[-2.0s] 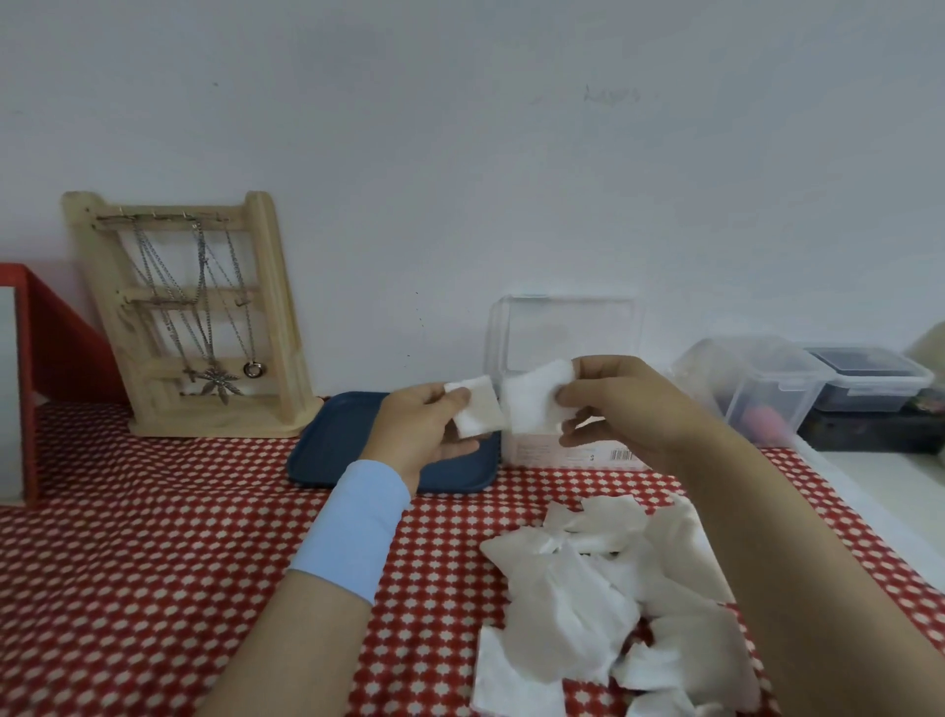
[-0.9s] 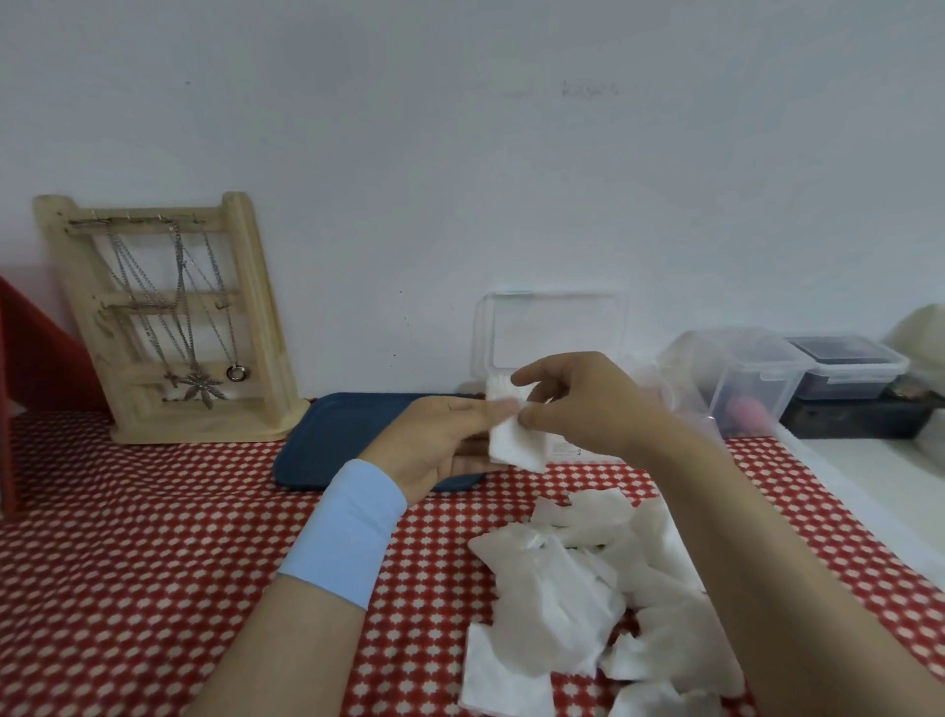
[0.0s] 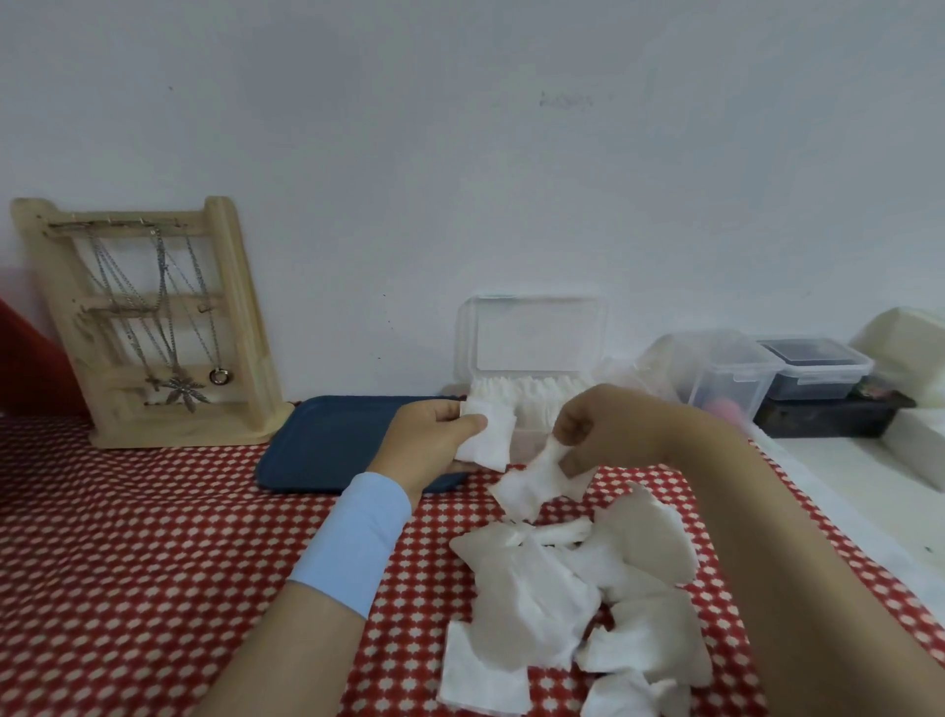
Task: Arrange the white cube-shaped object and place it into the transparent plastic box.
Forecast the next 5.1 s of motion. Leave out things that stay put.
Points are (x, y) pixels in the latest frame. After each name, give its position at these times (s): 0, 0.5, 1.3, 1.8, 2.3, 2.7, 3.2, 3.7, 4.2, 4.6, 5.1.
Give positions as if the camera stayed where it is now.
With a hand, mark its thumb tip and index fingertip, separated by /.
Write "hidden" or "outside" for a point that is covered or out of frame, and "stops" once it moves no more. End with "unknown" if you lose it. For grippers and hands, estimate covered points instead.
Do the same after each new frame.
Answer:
stack of white cotton pads: (487, 433) (484, 423) (492, 404) (496, 413) (449, 401) (464, 410) (494, 415) (443, 406) (453, 410) (491, 409) (487, 406)
white cotton pad: (554, 473) (522, 415) (498, 396) (496, 412) hidden hidden hidden hidden hidden hidden hidden
thin white cotton pad: (515, 495) (506, 493) (506, 493) (506, 493) (500, 487) (479, 399) (492, 414) hidden hidden hidden hidden
white cotton pad: (483, 545) (483, 545) (483, 545) (483, 545) (483, 545) (483, 545) (483, 545) (471, 531) (494, 405) (497, 406) (487, 406)
left hand: (483, 419)/(488, 413) (481, 399)/(490, 400) (477, 382)/(494, 383) (493, 422)/(499, 397) (438, 383)/(442, 388) (459, 385)/(470, 390) (492, 387)/(497, 397) (442, 391)/(442, 388) (458, 391)/(460, 390) (472, 382)/(489, 391) (467, 388)/(481, 395)
right hand: (559, 470)/(555, 447) (528, 413)/(522, 411) (502, 395)/(526, 406) (505, 395)/(507, 395) (501, 488)/(533, 477) (482, 392)/(498, 404) (486, 406)/(508, 378) (470, 542)/(498, 520) (484, 406)/(488, 400) (496, 399)/(505, 401) (503, 378)/(496, 395)

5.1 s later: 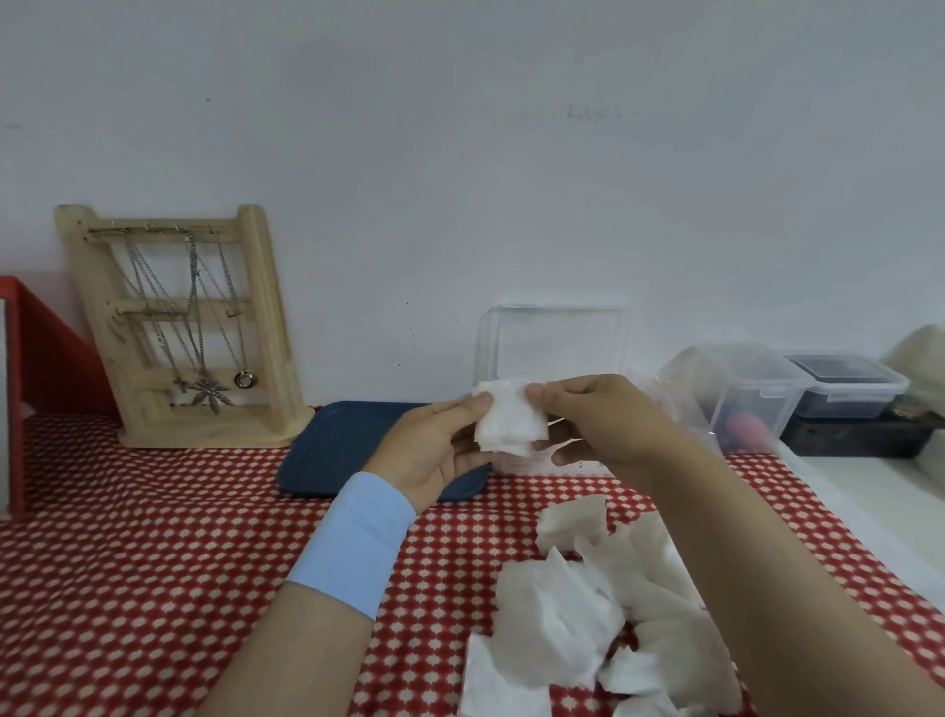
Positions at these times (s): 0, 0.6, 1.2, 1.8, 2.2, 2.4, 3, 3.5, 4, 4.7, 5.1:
stack of white cotton pads: (509, 417) (516, 415) (517, 419) (593, 348) (645, 322) (642, 338) (616, 382) (605, 395) (595, 409) hidden hidden
stack of white cotton pads: hidden hidden hidden (676, 555) (676, 555) (676, 555) (676, 555) (676, 555) (676, 555) (676, 555) (649, 507)
left hand: (490, 398)/(502, 405) (500, 397)/(512, 400) (517, 420)/(515, 403) (551, 378)/(531, 345) (625, 408)/(627, 389) (623, 387)/(602, 408) (596, 413)/(585, 402) (598, 410)/(581, 408) (577, 414)/(561, 375) (568, 401)/(572, 406) (590, 446)/(594, 460)
right hand: (527, 389)/(518, 406) (527, 383)/(531, 402) (522, 410)/(523, 402) (601, 345)/(601, 350) (644, 329)/(642, 340) (645, 336)/(637, 347) (629, 377)/(641, 389) (599, 394)/(622, 395) (618, 366)/(625, 388) (637, 446)/(598, 442) (633, 478)/(617, 468)

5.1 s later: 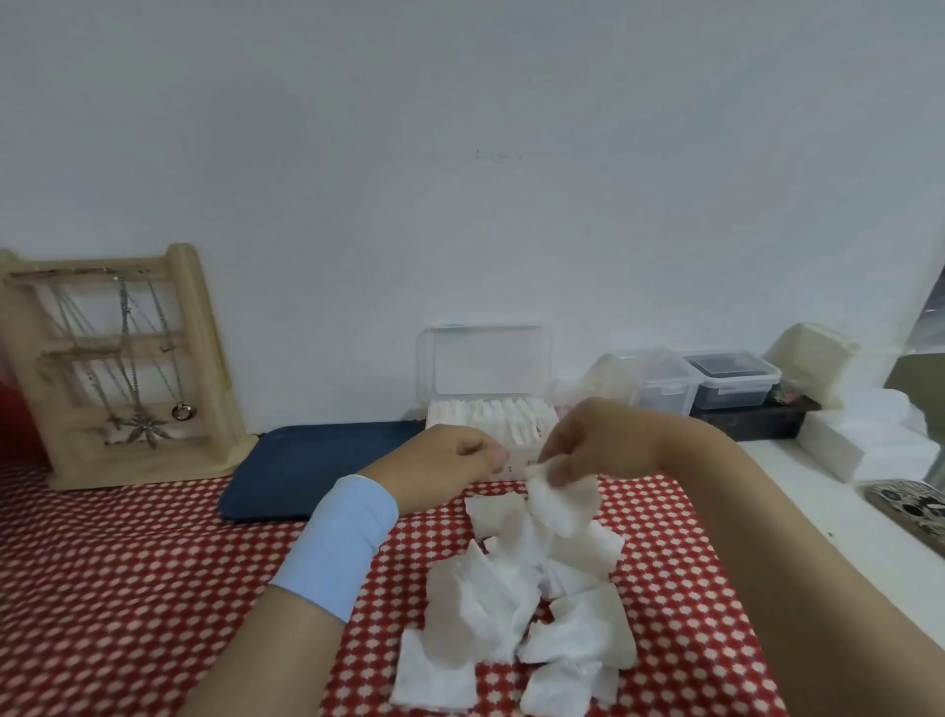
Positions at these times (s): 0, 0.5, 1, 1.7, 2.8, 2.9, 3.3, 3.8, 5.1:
stack of white cotton pads: (563, 498) (496, 467) (509, 438) (421, 416) (441, 421) (443, 422) (451, 425) (439, 425) (462, 419)
thin white cotton pad: hidden (435, 498) (418, 542) (417, 542) (443, 419) (444, 420) (448, 425) hidden hidden
white cotton pad: hidden hidden (484, 516) (484, 516) (484, 516) (484, 516) (484, 516) (498, 503) (459, 408)
left hand: (506, 448)/(513, 461) (474, 476)/(477, 445) (467, 510)/(474, 477) (405, 415)/(411, 421) (425, 391)/(445, 415) (436, 386)/(450, 416) (445, 432)/(451, 422) (432, 414)/(437, 416) (445, 394)/(459, 405)
right hand: (545, 473)/(534, 466) (485, 441)/(486, 461) (506, 426)/(506, 445) (410, 521)/(435, 522) (447, 408)/(452, 397) (449, 412)/(448, 386) (459, 411)/(457, 392) (498, 512)/(492, 490) (472, 384)/(464, 401)

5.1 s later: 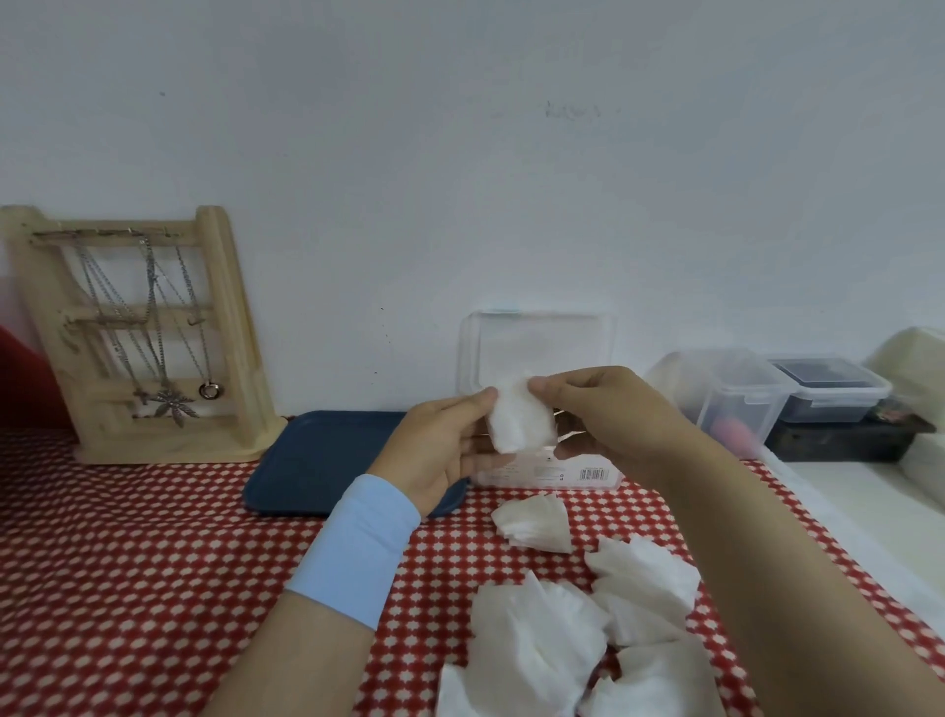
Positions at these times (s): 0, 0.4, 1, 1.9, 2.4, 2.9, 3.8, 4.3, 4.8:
stack of white cotton pads: (515, 420) (496, 408) (521, 418) (470, 428) (463, 424) (460, 423) (479, 420) (516, 418) (524, 404)
white cotton pad: (523, 412) (565, 390) (525, 413) hidden hidden hidden hidden hidden hidden
white cotton pad: (533, 522) (533, 522) (533, 522) (533, 522) (519, 530) (519, 529) (526, 409) (522, 415) (524, 403)
left hand: (497, 391)/(510, 403) (477, 392)/(489, 398) (500, 386)/(519, 399) (473, 433)/(474, 412) (465, 424)/(469, 408) (463, 423)/(465, 407) (485, 413)/(492, 408) (497, 385)/(516, 403) (499, 393)/(517, 401)
right hand: (531, 381)/(519, 400) (570, 363)/(560, 371) (529, 381)/(526, 387) (530, 531)/(501, 487) (524, 529)/(492, 497) (519, 521)/(495, 502) (521, 413)/(524, 411) (517, 410)/(534, 420) (532, 375)/(545, 389)

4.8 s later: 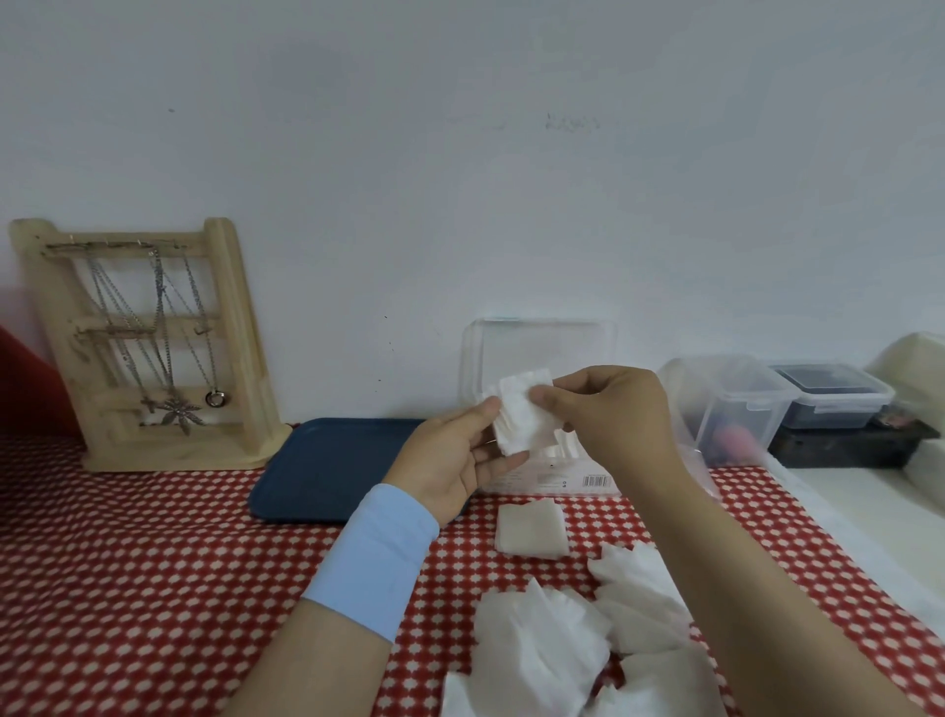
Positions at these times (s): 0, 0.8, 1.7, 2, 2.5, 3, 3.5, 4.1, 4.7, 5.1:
stack of white cotton pads: (526, 411) (526, 424) (541, 422) (541, 430) hidden hidden hidden hidden hidden hidden
stack of white cotton pads: (532, 529) (532, 529) (532, 529) (532, 529) (532, 529) (532, 529) (532, 529) (531, 531) (529, 469) (530, 454)
left hand: (501, 401)/(519, 408) (526, 422)/(528, 411) (507, 443)/(516, 425) (499, 441)/(524, 419) (497, 441)/(515, 412) (520, 451)/(519, 405) (527, 429)/(523, 387) (506, 510)/(504, 497) (523, 453)/(521, 462) (534, 468)/(529, 446)
right hand: (534, 383)/(547, 396) (525, 412)/(546, 375) (548, 410)/(550, 417) (574, 434)/(574, 420) (523, 429)/(526, 452) (548, 431)/(550, 440) (546, 434)/(542, 402) (540, 530)/(515, 494) (529, 482)/(535, 480) (535, 454)/(548, 468)

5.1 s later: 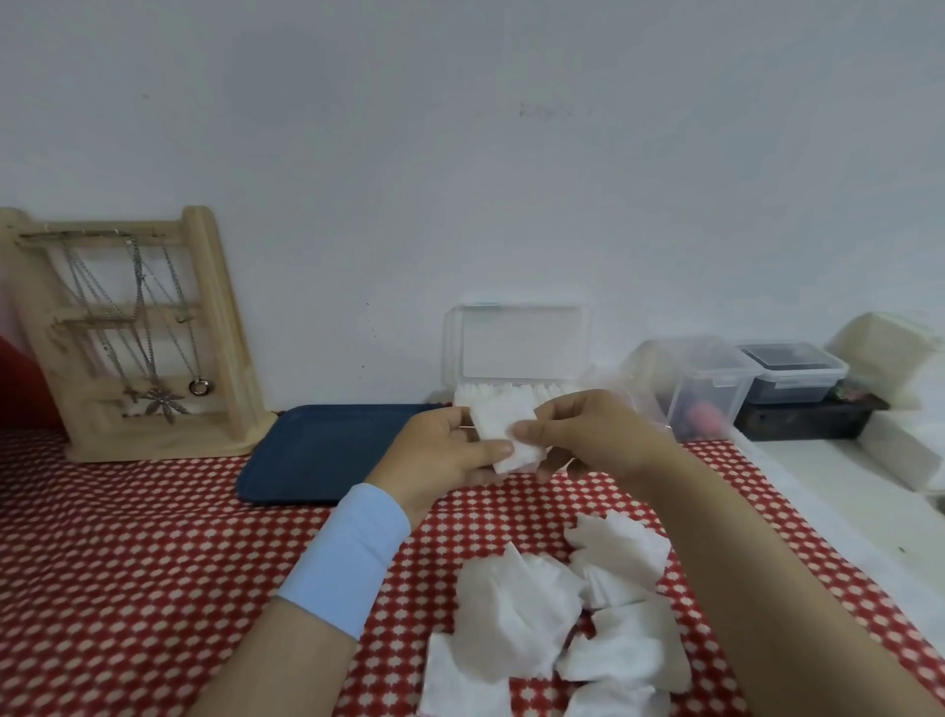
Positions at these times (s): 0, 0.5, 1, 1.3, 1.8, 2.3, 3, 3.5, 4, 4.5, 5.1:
stack of white cotton pads: (508, 430) (533, 430) (504, 422) (481, 412) (496, 406) (462, 395) (477, 400) (490, 413) (511, 415) (475, 408) (487, 403)
white cotton pad: (619, 545) (616, 542) (556, 440) (513, 413) (502, 403) (541, 460) (532, 430) (518, 398) (513, 413) hidden hidden
thin white cotton pad: hidden hidden hidden hidden hidden hidden hidden (527, 481) (527, 481) (520, 480) (501, 400)
left hand: (512, 443)/(507, 424) (526, 419)/(530, 427) (500, 417)/(504, 417) (494, 407)/(507, 408) (488, 398)/(498, 395) (448, 386)/(460, 394) (467, 388)/(479, 393) (492, 402)/(502, 401) (513, 402)/(517, 408) (474, 417)/(475, 402) (487, 390)/(496, 393)
right hand: (512, 430)/(525, 444) (622, 544)/(607, 507) (550, 422)/(546, 416) (518, 405)/(518, 407) (521, 391)/(515, 401) (542, 434)/(529, 444) (548, 421)/(538, 417) (531, 387)/(529, 393) (517, 396)/(525, 395) (535, 483)/(546, 476) (505, 402)/(508, 407)

